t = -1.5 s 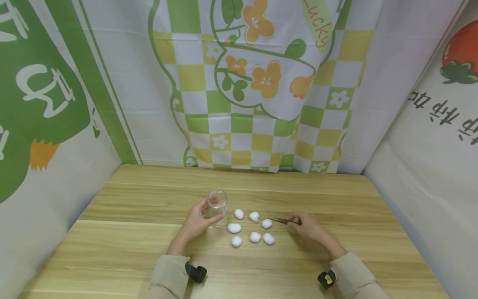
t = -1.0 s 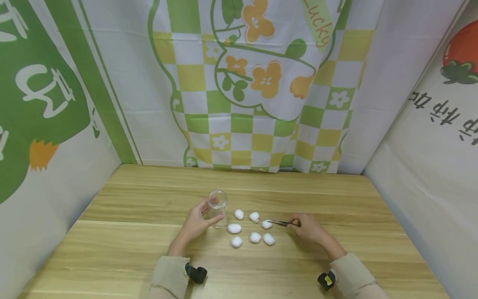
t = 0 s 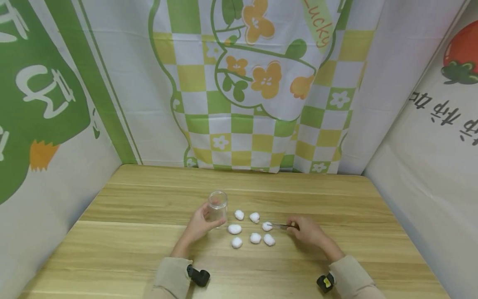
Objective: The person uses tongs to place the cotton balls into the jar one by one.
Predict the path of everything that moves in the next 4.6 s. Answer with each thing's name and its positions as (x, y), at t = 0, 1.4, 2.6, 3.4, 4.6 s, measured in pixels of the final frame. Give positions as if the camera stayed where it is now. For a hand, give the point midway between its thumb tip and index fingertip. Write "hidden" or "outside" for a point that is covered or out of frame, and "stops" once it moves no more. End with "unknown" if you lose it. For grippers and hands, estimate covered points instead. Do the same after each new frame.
metal tweezers: (283, 225) (280, 214) (267, 203) (258, 196) (242, 197)
white cotton ball: (267, 226) (261, 213) (249, 200) (239, 195) (222, 195)
right hand: (280, 226) (274, 214) (261, 203) (253, 196) (237, 197)

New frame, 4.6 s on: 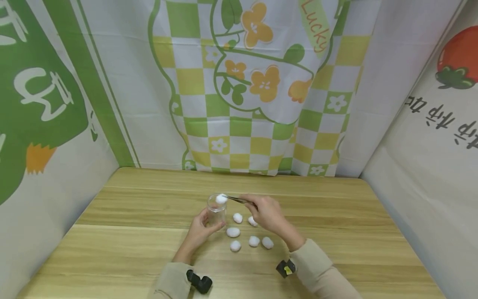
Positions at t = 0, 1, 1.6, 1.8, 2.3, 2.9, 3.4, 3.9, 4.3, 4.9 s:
metal tweezers: (240, 200) (239, 203) (246, 205) (249, 206) (254, 210) (260, 213) (265, 215) (268, 216) stops
white cotton ball: (221, 199) (221, 219) stops
right hand: (236, 200) (236, 203) (242, 204) (244, 205) (250, 209) (256, 213) (260, 214) (262, 216) stops

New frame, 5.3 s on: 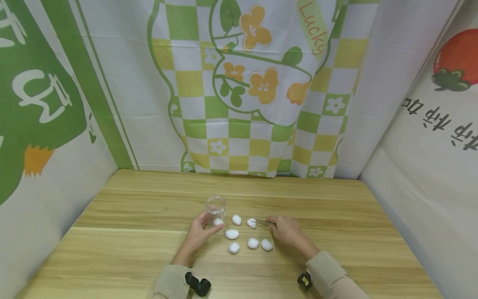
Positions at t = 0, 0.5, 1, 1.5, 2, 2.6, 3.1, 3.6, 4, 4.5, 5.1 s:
metal tweezers: (265, 222) (267, 220) (268, 219) (268, 216) (266, 211) (262, 207) (260, 204) (256, 202) (252, 199) (248, 199) (241, 200)
white cotton ball: (252, 223) (253, 221) (253, 220) (253, 216) (251, 211) (247, 206) (244, 203) (240, 200) (235, 199) (230, 198) (224, 199)
right hand: (261, 221) (262, 219) (262, 219) (263, 216) (261, 211) (258, 208) (255, 205) (252, 202) (248, 200) (244, 199) (238, 200)

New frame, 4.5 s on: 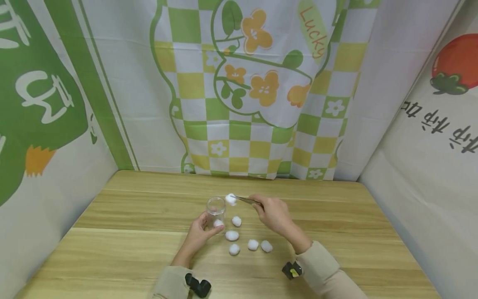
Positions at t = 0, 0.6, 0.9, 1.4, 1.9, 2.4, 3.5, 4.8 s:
metal tweezers: (248, 200) (242, 201) (241, 201) (237, 203) (235, 204) (234, 204) (245, 203) (250, 212)
white cotton ball: (231, 199) (224, 200) (223, 200) (220, 201) (217, 203) (219, 220) (219, 219) hidden
right hand: (244, 200) (238, 201) (237, 201) (234, 202) (231, 203) (232, 204) (241, 203) (247, 211)

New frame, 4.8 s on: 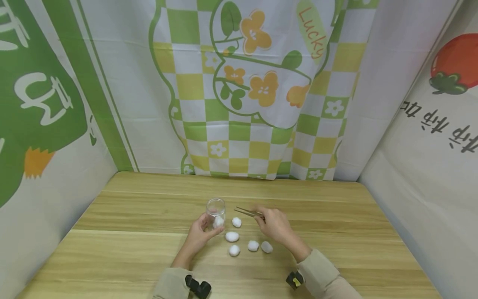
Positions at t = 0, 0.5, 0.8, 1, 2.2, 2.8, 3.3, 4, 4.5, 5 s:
metal tweezers: (249, 213) (252, 217) (252, 216) (251, 218) (249, 220) (249, 222) (249, 222) (248, 221) (249, 218) (249, 216)
right hand: (247, 212) (248, 216) (248, 217) (248, 218) (247, 220) (246, 222) (245, 223) (245, 221) (246, 219) (246, 217)

